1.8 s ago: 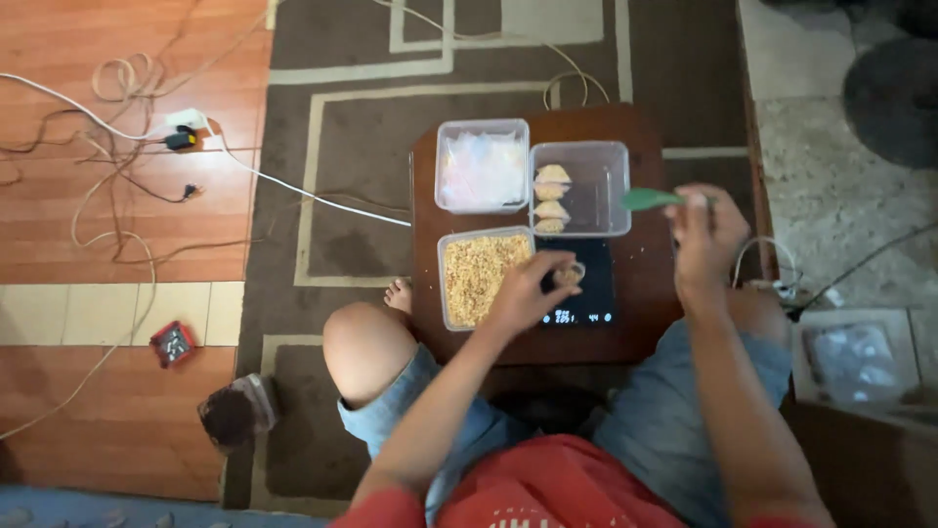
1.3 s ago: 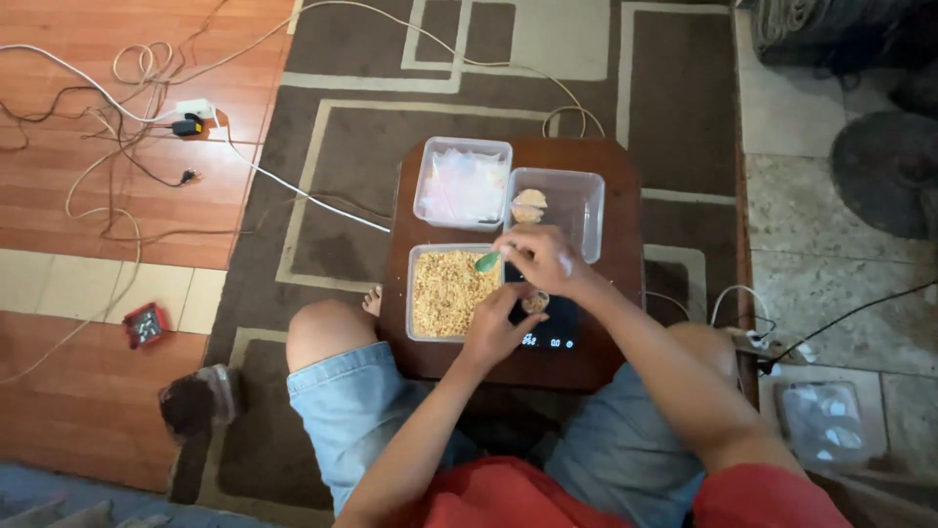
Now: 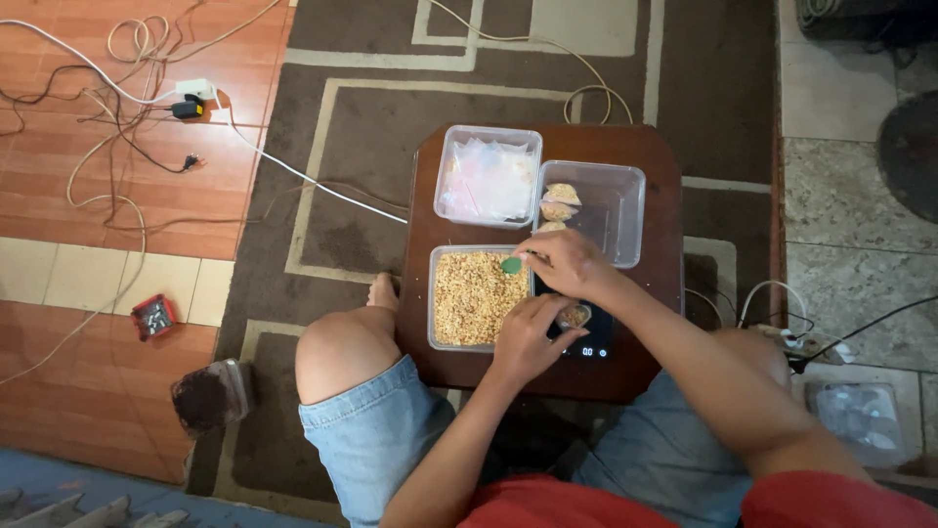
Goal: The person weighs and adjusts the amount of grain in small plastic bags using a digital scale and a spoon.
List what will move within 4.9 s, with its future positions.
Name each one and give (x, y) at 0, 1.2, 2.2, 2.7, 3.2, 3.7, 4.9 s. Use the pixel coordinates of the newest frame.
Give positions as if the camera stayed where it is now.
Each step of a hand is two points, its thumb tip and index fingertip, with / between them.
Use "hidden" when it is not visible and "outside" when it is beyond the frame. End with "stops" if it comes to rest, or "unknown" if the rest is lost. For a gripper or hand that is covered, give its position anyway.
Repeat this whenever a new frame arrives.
green plastic spoon: (514, 264) (525, 265) (566, 266) (569, 276) (566, 281) (564, 281) (503, 276)
small plastic bag of grain: (575, 315) (567, 326) (553, 299) stops
left hand: (584, 331)/(574, 303) (579, 338)/(575, 309) (568, 314)/(553, 288) (571, 316)/(551, 283) (571, 318)/(551, 282) (572, 317)/(550, 282) (567, 320)/(552, 293)
right hand: (524, 253)/(518, 256) (538, 242)/(529, 246) (583, 236)/(575, 242) (585, 245)/(577, 259) (580, 250)/(575, 268) (572, 252)/(575, 273) (511, 260)/(503, 263)

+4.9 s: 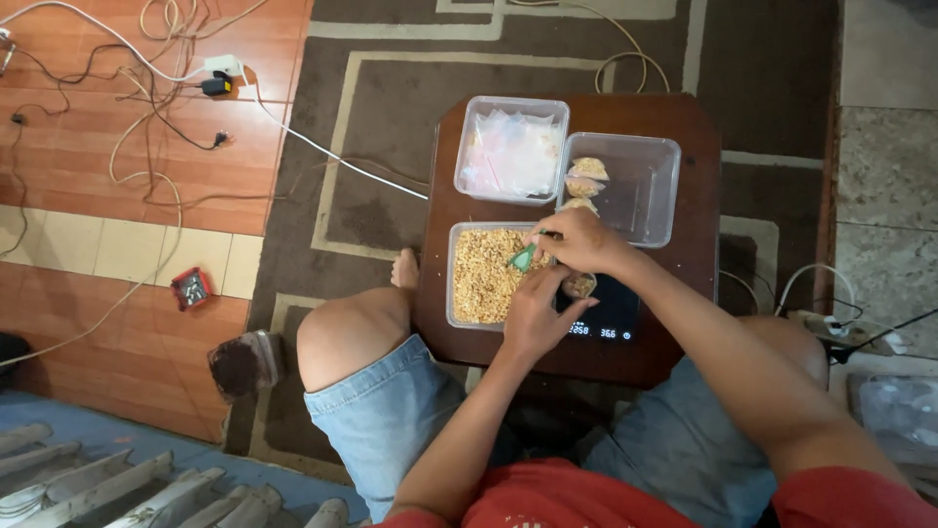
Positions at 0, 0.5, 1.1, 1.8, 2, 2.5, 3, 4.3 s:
green plastic spoon: (526, 255) (554, 232) (589, 247) (585, 249) (586, 251) (587, 255) (590, 260) (528, 257)
right hand: (535, 239)/(526, 241) (574, 204)/(560, 212) (606, 215)/(596, 226) (596, 207)/(590, 225) (596, 210)/(591, 229) (597, 219)/(591, 234) (587, 224)/(602, 250) (541, 245)/(530, 248)

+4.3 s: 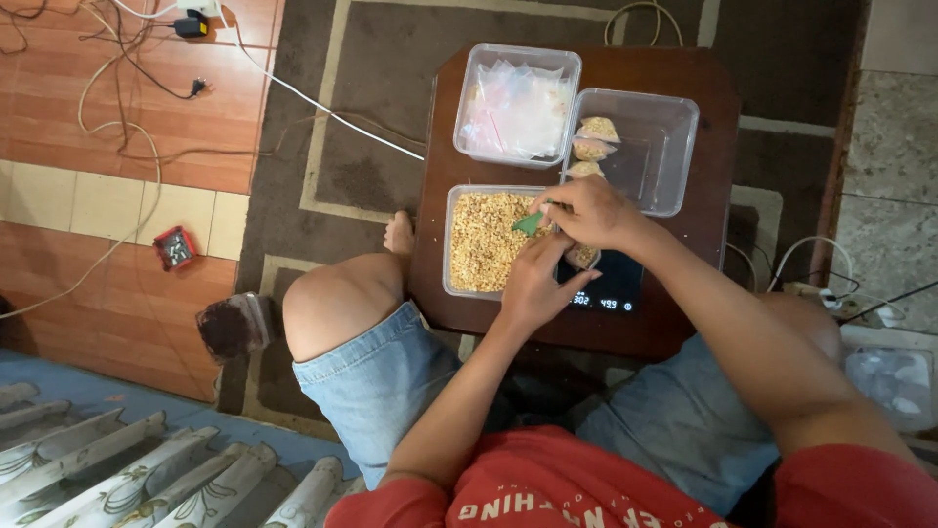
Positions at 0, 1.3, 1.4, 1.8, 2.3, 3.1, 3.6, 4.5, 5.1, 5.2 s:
green plastic spoon: (531, 221) (596, 228) (592, 234) (594, 239) (591, 210) (582, 199) (562, 194) (533, 217) (571, 195) (579, 207)
right hand: (544, 209)/(533, 212) (598, 192)/(604, 209) (597, 212)/(614, 220) (599, 207)/(593, 229) (613, 167)/(602, 187) (609, 158)/(591, 175) (579, 166)/(569, 177) (542, 198)/(533, 204) (593, 163)/(579, 175) (599, 169)/(588, 177)

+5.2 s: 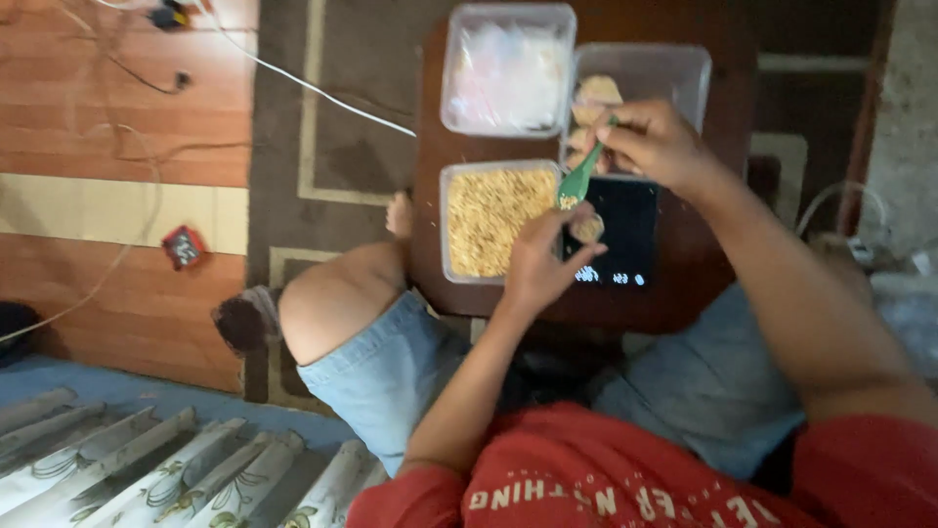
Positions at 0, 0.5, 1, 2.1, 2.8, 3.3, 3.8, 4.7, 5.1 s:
green plastic spoon: (579, 177) (596, 197) (595, 203) (544, 173) (544, 175) (568, 174) (591, 197) (588, 217) (590, 197)
right hand: (599, 133)/(587, 143) (603, 155)/(590, 175) (595, 163)/(586, 179) (555, 150)/(552, 155) (563, 146)/(549, 156) (586, 135)/(575, 144) (596, 143)/(588, 172) (578, 182)/(568, 197) (590, 142)/(588, 171)

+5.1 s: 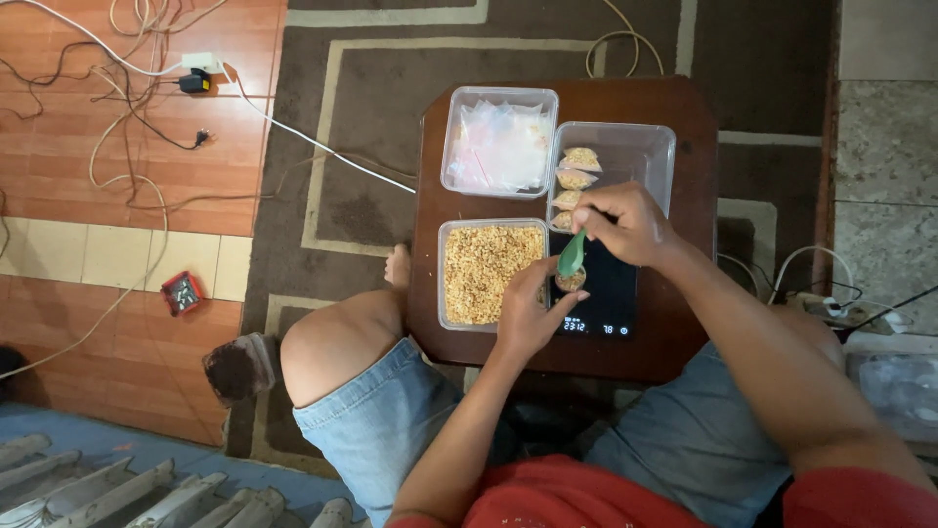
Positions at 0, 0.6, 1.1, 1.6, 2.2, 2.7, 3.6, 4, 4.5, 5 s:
green plastic spoon: (573, 252) (518, 237) (523, 248) (539, 230) (562, 241) (579, 252) (575, 262) (575, 269) (574, 257) (520, 254)
right hand: (572, 204)/(571, 230) (528, 218)/(520, 228) (531, 225)/(521, 235) (558, 198)/(543, 210) (573, 196)/(564, 211) (575, 213)/(583, 237) (568, 221)/(566, 244) (566, 232)/(563, 252) (582, 218)/(577, 242) (533, 250)/(531, 252)

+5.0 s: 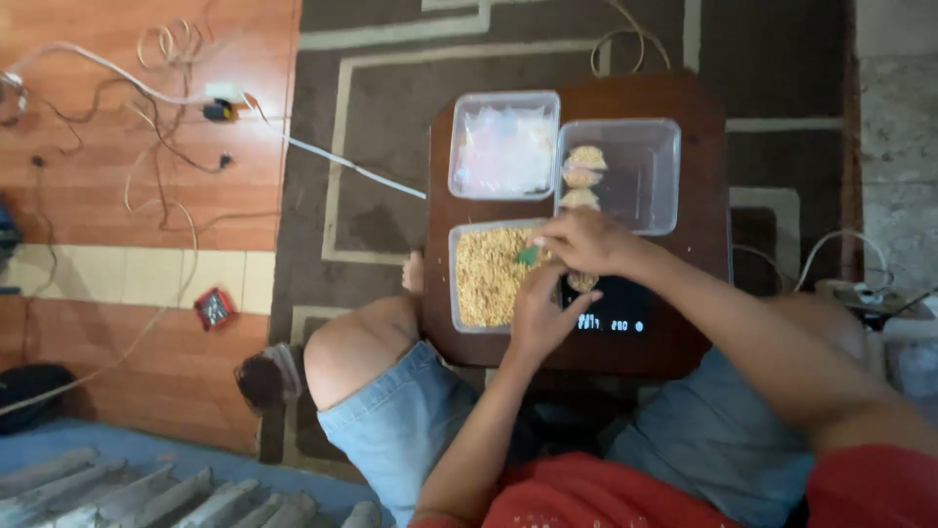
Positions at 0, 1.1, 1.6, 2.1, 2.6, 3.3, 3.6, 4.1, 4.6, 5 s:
green plastic spoon: (529, 255) (584, 264) (576, 245) (528, 256) (537, 239) (577, 238) (585, 252) (586, 262) (583, 260) hidden
right hand: (541, 251)/(540, 253) (583, 231)/(576, 246) (591, 210)/(587, 232) (534, 244)/(529, 256) (551, 206)/(543, 221) (593, 195)/(579, 208) (589, 211)/(576, 223) (583, 227)/(569, 240) (582, 231)/(564, 242) (584, 285)/(585, 285)

